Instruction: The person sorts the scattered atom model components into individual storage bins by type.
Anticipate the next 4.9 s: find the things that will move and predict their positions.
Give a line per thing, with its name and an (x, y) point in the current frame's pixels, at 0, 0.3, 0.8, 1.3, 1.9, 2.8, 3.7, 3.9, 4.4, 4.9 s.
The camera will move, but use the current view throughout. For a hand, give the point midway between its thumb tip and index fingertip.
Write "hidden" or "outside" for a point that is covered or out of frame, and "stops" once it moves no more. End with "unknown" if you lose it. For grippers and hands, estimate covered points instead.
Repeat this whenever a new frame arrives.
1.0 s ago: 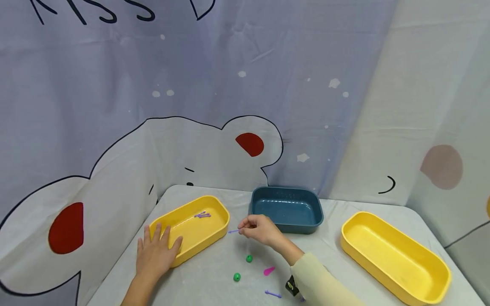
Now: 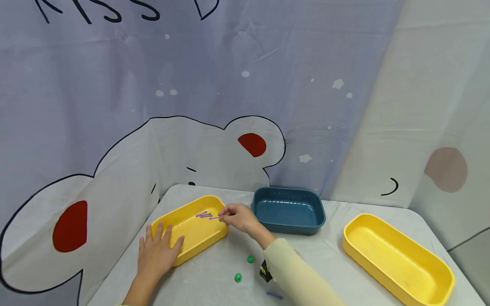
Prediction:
purple bond stick: (214, 218) (210, 215) (210, 209) (210, 209) (220, 225) stops
right hand: (218, 217) (215, 214) (212, 207) (210, 206) (220, 206) (252, 223) (290, 252) (295, 258) (304, 273) (311, 287)

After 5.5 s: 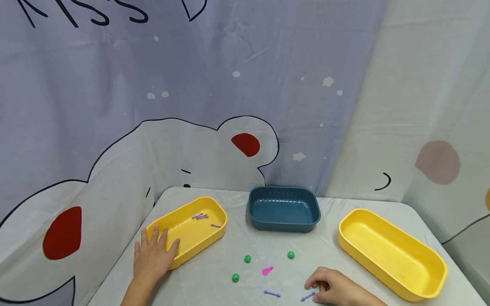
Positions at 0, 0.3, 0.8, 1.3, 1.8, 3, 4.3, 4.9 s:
purple bond stick: (308, 296) (308, 296) (306, 292) (297, 278) (285, 262) (236, 237) (197, 217) (195, 215)
right hand: (306, 291) (307, 292) (308, 289) (298, 274) (286, 259) (238, 234) (199, 217) (195, 213)

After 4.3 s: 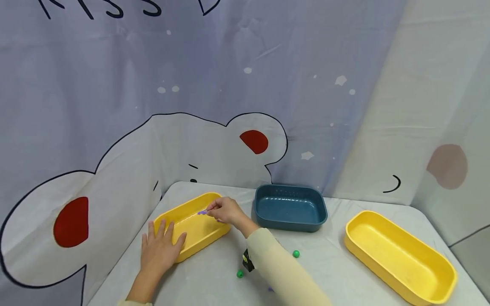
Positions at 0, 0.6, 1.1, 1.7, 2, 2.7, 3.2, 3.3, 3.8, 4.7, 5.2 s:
purple bond stick: (204, 212) (202, 211) (208, 223) stops
right hand: (206, 212) (201, 209) (209, 206) (233, 214) (242, 222) (264, 245) (273, 264) (275, 267) (282, 282) (279, 292) (279, 290)

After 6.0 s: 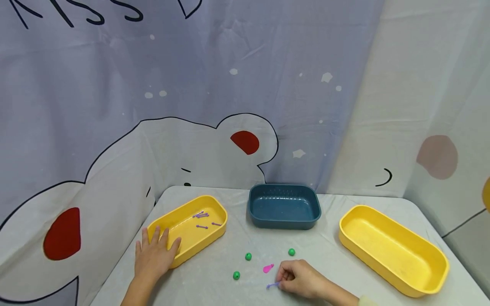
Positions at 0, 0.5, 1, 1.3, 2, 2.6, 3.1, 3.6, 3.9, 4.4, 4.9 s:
purple bond stick: (273, 285) (265, 273) (255, 260) (247, 254) (224, 243) (204, 233) (189, 223) stops
right hand: (276, 282) (269, 269) (259, 258) (251, 251) (229, 239) (209, 230) (194, 222) (192, 220) (191, 219) (193, 215) (206, 213)

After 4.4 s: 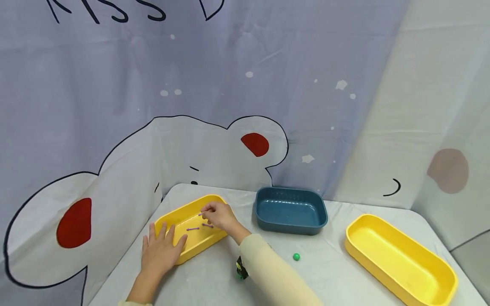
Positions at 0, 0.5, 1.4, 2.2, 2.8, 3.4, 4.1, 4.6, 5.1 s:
left hand: (179, 228) (178, 227) (201, 216) (233, 210) unknown
right hand: (200, 213) (213, 211) (240, 218) (271, 229) (289, 239) (294, 249) (294, 255) stops

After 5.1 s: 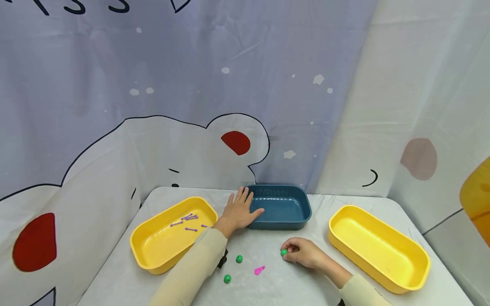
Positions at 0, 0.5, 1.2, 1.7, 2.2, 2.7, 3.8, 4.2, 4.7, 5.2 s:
green atom ball: (284, 252) (287, 250) (288, 226) (286, 210) (284, 201) (284, 195) (285, 194) (276, 201) stops
right hand: (280, 253) (282, 251) (283, 225) (283, 209) (280, 199) (280, 194) (282, 193) (280, 195) (268, 213) (255, 232)

